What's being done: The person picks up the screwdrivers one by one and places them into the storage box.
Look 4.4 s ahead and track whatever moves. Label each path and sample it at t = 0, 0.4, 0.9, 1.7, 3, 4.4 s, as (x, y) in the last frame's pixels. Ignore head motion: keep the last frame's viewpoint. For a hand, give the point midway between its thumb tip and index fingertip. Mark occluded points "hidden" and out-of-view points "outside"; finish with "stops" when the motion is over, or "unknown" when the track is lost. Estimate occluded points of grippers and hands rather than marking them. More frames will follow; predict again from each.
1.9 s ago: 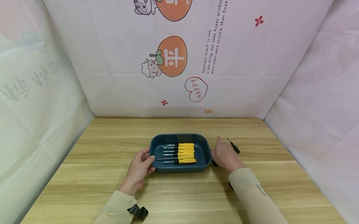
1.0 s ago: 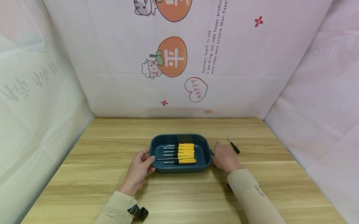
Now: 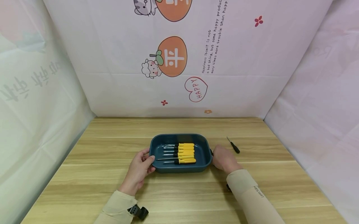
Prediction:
longer black-handled screwdriver: (213, 154) (212, 154) (212, 153) (212, 145) (202, 137) (186, 147)
right hand: (219, 159) (219, 159) (218, 159) (218, 152) (208, 142) (194, 151)

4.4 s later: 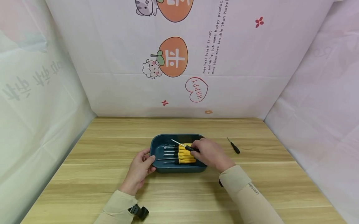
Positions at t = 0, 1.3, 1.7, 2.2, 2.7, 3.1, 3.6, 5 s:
longer black-handled screwdriver: (187, 147) (181, 161) (180, 162) (180, 164) stops
right hand: (195, 151) (189, 164) stops

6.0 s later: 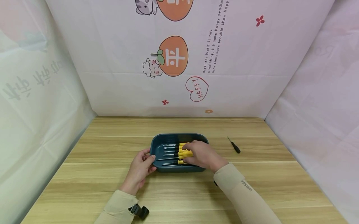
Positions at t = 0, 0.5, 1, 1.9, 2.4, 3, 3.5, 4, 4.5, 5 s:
right hand: (187, 155) (186, 151) (186, 146) (192, 140) unknown

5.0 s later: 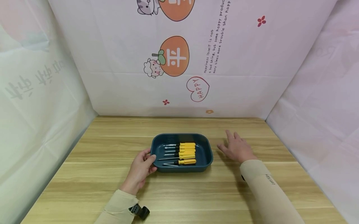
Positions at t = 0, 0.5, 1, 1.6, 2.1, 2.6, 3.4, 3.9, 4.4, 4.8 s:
small black-handled screwdriver: (234, 145) (234, 145) (234, 145) (232, 145) (232, 145) (230, 145) (224, 138) (216, 134) (208, 133) (204, 134)
right hand: (226, 137) (231, 140) (234, 145) (238, 150) (239, 150) (239, 150) (230, 140) (222, 137) (214, 136) (211, 137)

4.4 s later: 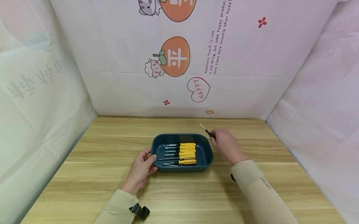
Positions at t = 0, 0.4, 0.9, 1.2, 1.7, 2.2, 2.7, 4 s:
small black-handled screwdriver: (209, 133) (205, 134) (198, 137) (192, 143) (188, 152) (185, 159) (184, 163) (184, 164)
right hand: (214, 136) (211, 138) (205, 141) (199, 146) (194, 154) (193, 161) stops

